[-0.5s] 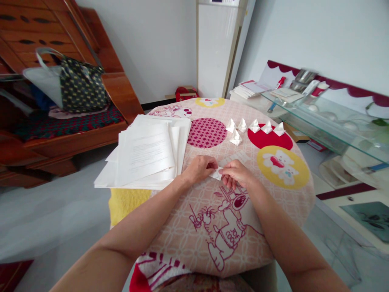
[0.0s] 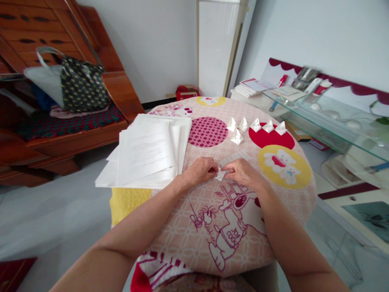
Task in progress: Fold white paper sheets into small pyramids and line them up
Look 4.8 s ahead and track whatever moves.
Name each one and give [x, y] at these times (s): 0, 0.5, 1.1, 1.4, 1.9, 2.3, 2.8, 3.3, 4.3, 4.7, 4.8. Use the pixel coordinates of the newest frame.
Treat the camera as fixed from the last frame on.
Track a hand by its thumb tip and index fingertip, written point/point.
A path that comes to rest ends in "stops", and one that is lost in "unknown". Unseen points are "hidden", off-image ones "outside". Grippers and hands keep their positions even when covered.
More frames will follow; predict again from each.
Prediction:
small folded white paper: [220, 174] [220, 175] [219, 173] [218, 173] [218, 173] [218, 173] [218, 173] [220, 165] stops
left hand: [214, 174]/[217, 176] [214, 175]/[214, 179] [211, 173]/[211, 176] [210, 171]/[210, 175] [209, 171]/[209, 174] [208, 171]/[209, 175] [215, 169]/[211, 171] [219, 162]/[212, 164] [220, 159]/[212, 162] [223, 160]/[213, 162] [223, 161]/[213, 162]
right hand: [226, 176]/[221, 175] [223, 178]/[222, 181] [223, 174]/[224, 179] [224, 171]/[226, 175] [222, 169]/[224, 172] [223, 169]/[223, 172] [222, 169]/[223, 171] [227, 157]/[228, 164] [226, 159]/[224, 161] [227, 159]/[225, 163] [227, 159]/[226, 164]

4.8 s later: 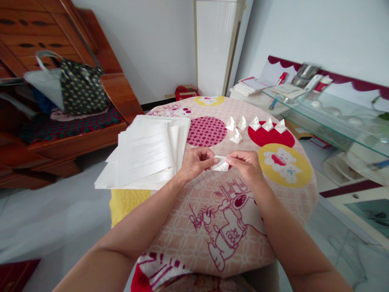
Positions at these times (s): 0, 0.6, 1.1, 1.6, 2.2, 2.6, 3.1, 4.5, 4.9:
left hand: [221, 160]/[212, 162] [223, 164]/[215, 167] [219, 171]/[216, 174] [220, 173]/[216, 174] [219, 171]/[215, 172] [221, 165]/[217, 168] [225, 164]/[215, 169] [219, 156]/[213, 158] [214, 161]/[214, 160]
right hand: [226, 159]/[224, 164] [219, 165]/[222, 172] [223, 161]/[226, 168] [223, 162]/[227, 169] [222, 161]/[225, 167] [219, 159]/[222, 165] [219, 159]/[221, 164] [218, 163]/[220, 167] [223, 161]/[229, 170]

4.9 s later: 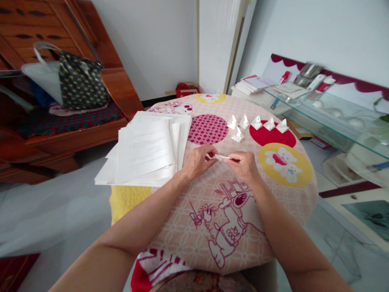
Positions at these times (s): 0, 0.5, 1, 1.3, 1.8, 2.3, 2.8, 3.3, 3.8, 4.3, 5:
small folded white paper: [221, 157] [218, 170] [218, 169] [218, 169] [218, 168] [219, 169] [219, 169] [219, 168] [218, 162] stops
left hand: [215, 159]/[216, 158] [212, 174]/[213, 174] [213, 169]/[212, 172] [213, 167]/[211, 172] [213, 168]/[210, 171] [212, 167]/[212, 168] [213, 168]/[214, 169] [215, 167]/[217, 166] [221, 165]/[209, 168] [221, 163]/[208, 166] [219, 160]/[215, 168]
right hand: [224, 159]/[230, 168] [222, 175]/[222, 179] [223, 171]/[225, 176] [221, 170]/[223, 174] [221, 170]/[223, 173] [222, 170]/[224, 173] [222, 171]/[222, 170] [221, 170]/[223, 171] [221, 167]/[228, 171] [221, 166]/[225, 170] [219, 162]/[223, 169]

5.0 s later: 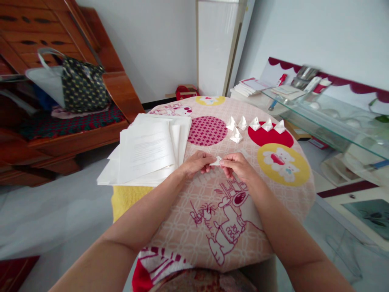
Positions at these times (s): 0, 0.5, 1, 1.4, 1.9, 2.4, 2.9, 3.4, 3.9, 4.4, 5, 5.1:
left hand: [218, 161]/[214, 168] [216, 168]/[211, 170] [216, 164]/[212, 166] [220, 158]/[218, 158] [214, 165]/[216, 160] [213, 167]/[214, 162] [214, 164]/[215, 162] [210, 160]/[212, 161] [208, 161]/[211, 161] [207, 162]/[210, 160] [207, 160]/[211, 156] [207, 161]/[210, 156]
right hand: [218, 163]/[222, 169] [219, 165]/[224, 170] [222, 160]/[228, 169] [218, 165]/[220, 165] [221, 164]/[219, 158] [217, 166]/[215, 167] [220, 162]/[218, 166] [217, 164]/[216, 168] [219, 164]/[216, 167] [215, 165]/[215, 168] [218, 160]/[217, 165] [218, 160]/[217, 165]

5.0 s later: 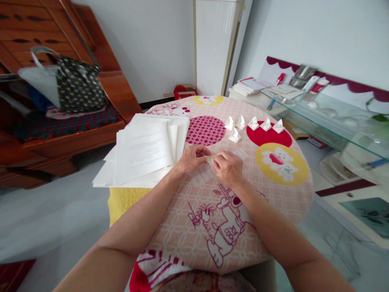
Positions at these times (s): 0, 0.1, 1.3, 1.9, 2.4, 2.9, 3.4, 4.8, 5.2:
small folded white paper: [210, 161] [210, 161] [209, 160] [212, 162] [211, 163] [214, 161] [215, 166] [217, 164] [218, 167]
left hand: [205, 161]/[209, 156] [206, 161]/[209, 156] [202, 158]/[206, 156] [210, 154]/[211, 151] [206, 157]/[214, 150] [214, 163]/[221, 155] [215, 164]/[215, 162] [211, 165]/[215, 165] [213, 165]/[219, 165]

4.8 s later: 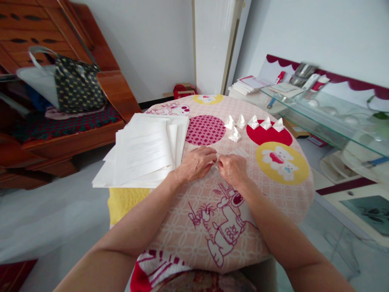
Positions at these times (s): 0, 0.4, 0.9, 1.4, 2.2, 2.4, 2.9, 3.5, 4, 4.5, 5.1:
left hand: [211, 165]/[216, 164] [213, 164]/[219, 164] [217, 161]/[212, 161] [209, 165]/[218, 157] [204, 161]/[212, 156] [203, 160]/[208, 156] [203, 161]/[211, 158] [207, 163]/[213, 160] [218, 159]/[219, 160] [213, 166]/[214, 167] [208, 169]/[214, 166]
right hand: [220, 162]/[218, 163] [221, 161]/[220, 165] [219, 163]/[219, 166] [219, 165]/[219, 168] [217, 165]/[217, 169] [217, 166]/[216, 170] [218, 165]/[217, 166] [225, 163]/[221, 156] [224, 162]/[231, 171] [224, 167]/[223, 170] [224, 170]/[222, 173]

